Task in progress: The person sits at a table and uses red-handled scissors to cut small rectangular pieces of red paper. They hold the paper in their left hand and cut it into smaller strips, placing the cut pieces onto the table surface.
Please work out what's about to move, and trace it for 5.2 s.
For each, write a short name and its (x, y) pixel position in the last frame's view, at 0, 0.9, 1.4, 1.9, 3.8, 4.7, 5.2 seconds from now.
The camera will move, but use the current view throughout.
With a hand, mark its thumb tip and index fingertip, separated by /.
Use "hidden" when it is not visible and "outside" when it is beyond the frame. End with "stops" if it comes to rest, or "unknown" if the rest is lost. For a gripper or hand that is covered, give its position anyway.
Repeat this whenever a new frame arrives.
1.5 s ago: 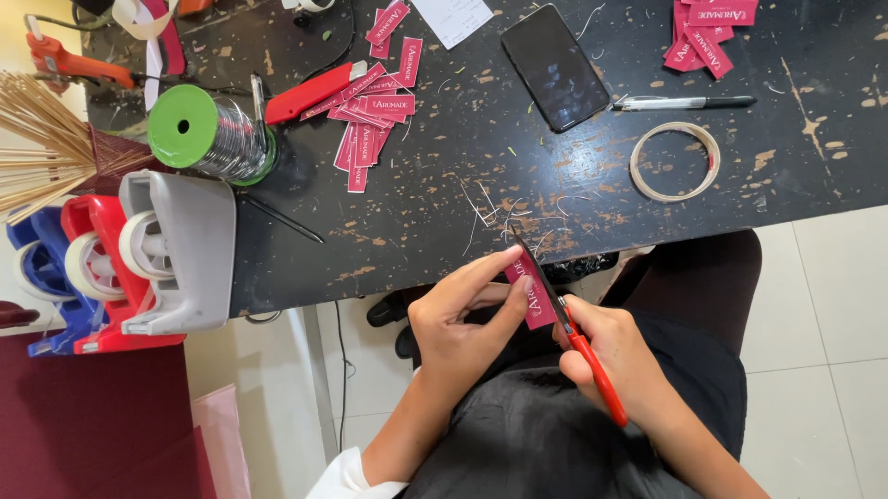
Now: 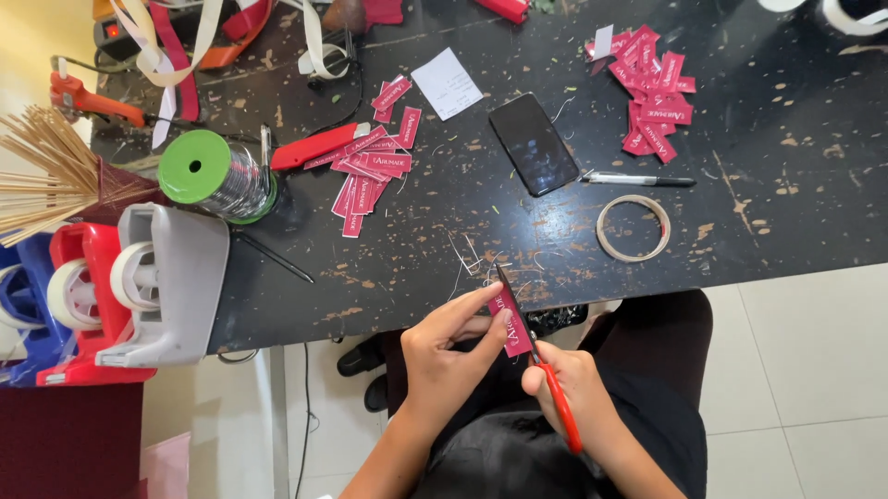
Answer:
red-handled scissors: (538, 363) (551, 329) (619, 355) (580, 336) (602, 379) (597, 387) (596, 387)
red paper label with white lettering: (509, 323) (499, 326) (428, 302) (502, 353) (617, 129) stops
red paper label with white lettering: hidden hidden hidden hidden hidden (424, 210) (478, 308)
left hand: (504, 315)/(496, 287) (499, 276)/(545, 277) (396, 250)/(445, 259) (472, 309)/(502, 303) (375, 172)/(377, 157) (411, 205)/(434, 185) (491, 314)/(486, 272)
right hand: (526, 378)/(550, 385) (583, 301)/(562, 365) (594, 363)/(589, 398) (519, 347)/(562, 370) (572, 394)/(599, 407) (578, 395)/(593, 419) (594, 403)/(589, 417)

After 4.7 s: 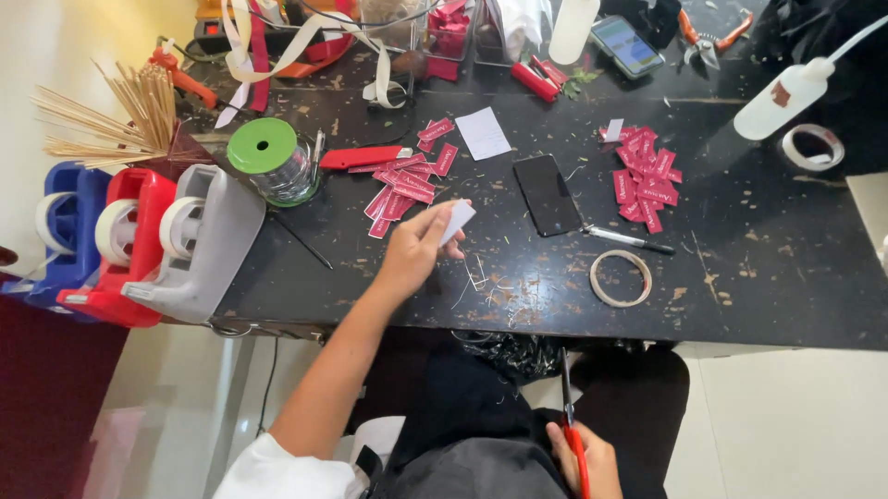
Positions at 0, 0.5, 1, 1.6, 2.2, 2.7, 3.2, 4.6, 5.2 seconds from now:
red-handled scissors: (569, 423) (573, 407) (565, 417) (568, 432) (577, 436) (576, 436) (574, 435) (563, 424) (557, 401)
red paper label with white lettering: (455, 220) (485, 312) (506, 336) (509, 373) (513, 388) (513, 391) (527, 383) (525, 374) (520, 352)
left hand: (448, 213)/(467, 203) (496, 318)/(497, 283) (512, 335)/(524, 335) (529, 374)/(535, 373) (532, 390)/(539, 387) (532, 395)/(539, 389) (525, 381)/(533, 389) (520, 374)/(529, 380) (514, 344)/(514, 366)
right hand: (550, 427)/(560, 453) (571, 416)/(562, 439) (557, 424)/(564, 435) (532, 460)/(581, 438) (542, 480)/(600, 446) (544, 483)/(602, 447) (536, 478)/(598, 445) (527, 474)/(586, 437) (521, 440)/(581, 411)

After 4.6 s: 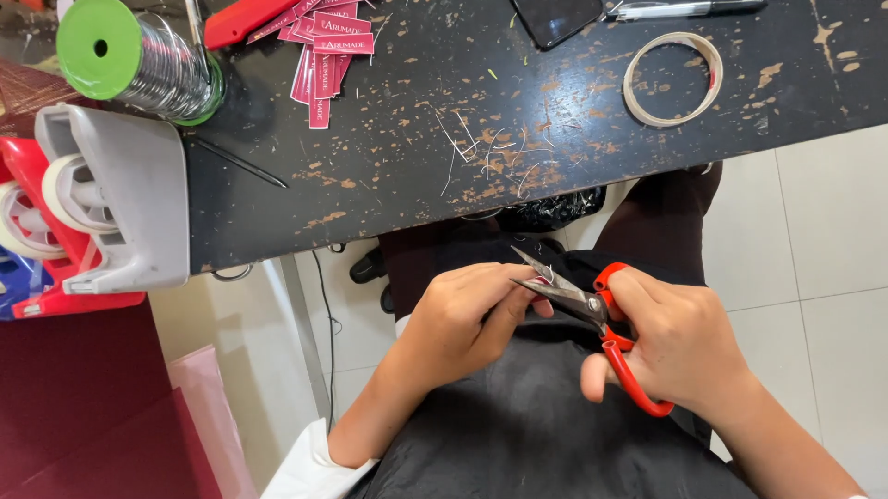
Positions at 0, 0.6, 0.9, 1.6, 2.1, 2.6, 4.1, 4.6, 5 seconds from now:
red-handled scissors: (601, 313) (590, 284) (583, 276) (568, 183) (590, 193) (585, 295) (592, 320) (591, 318) (585, 297)
red paper label with white lettering: (536, 284) (524, 255) (520, 243) (477, 167) (495, 208) (489, 229) (518, 292) (519, 294) (515, 265)
left hand: (528, 287)/(542, 289) (513, 246)/(521, 274) (507, 233)/(516, 262) (490, 169)/(481, 132) (507, 211)/(494, 186) (482, 229)/(505, 229) (509, 293)/(517, 311) (504, 288)/(506, 313) (503, 258)/(502, 287)
right hand: (561, 380)/(633, 321) (551, 341)/(624, 290) (541, 327)/(614, 279) (610, 150)/(566, 228) (527, 223)/(560, 230) (568, 343)/(578, 295) (553, 390)/(625, 327) (547, 371)/(624, 323) (544, 346)/(620, 305)

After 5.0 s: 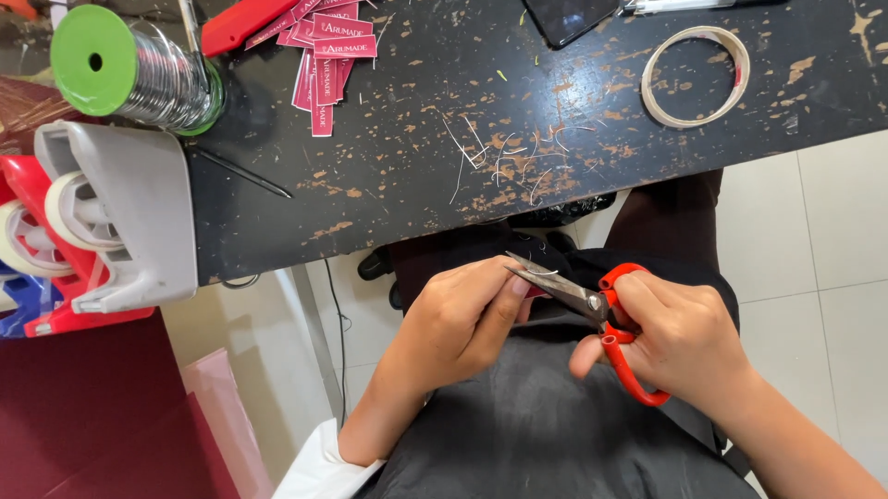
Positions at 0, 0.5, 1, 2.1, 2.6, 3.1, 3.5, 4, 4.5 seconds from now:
red-handled scissors: (602, 310) (585, 246) (577, 173) (566, 260) (565, 306) (573, 314) stops
red paper label with white lettering: (531, 288) (523, 209) (508, 180) (453, 202) (472, 240) (478, 253) (478, 256) (475, 257) (470, 255)
left hand: (518, 282)/(517, 309) (509, 194)/(513, 227) (499, 172)/(490, 128) (482, 225)/(463, 209) (506, 275)/(482, 250) (512, 291)/(485, 265) (512, 292)/(487, 268) (512, 294)/(484, 270) (507, 292)/(477, 266)
right hand: (560, 361)/(639, 320) (550, 276)/(616, 265) (528, 213)/(564, 216) (533, 288)/(567, 272) (526, 389)/(573, 311) (537, 413)/(582, 322) (540, 416)/(581, 324) (536, 405)/(586, 327) (528, 377)/(589, 333)

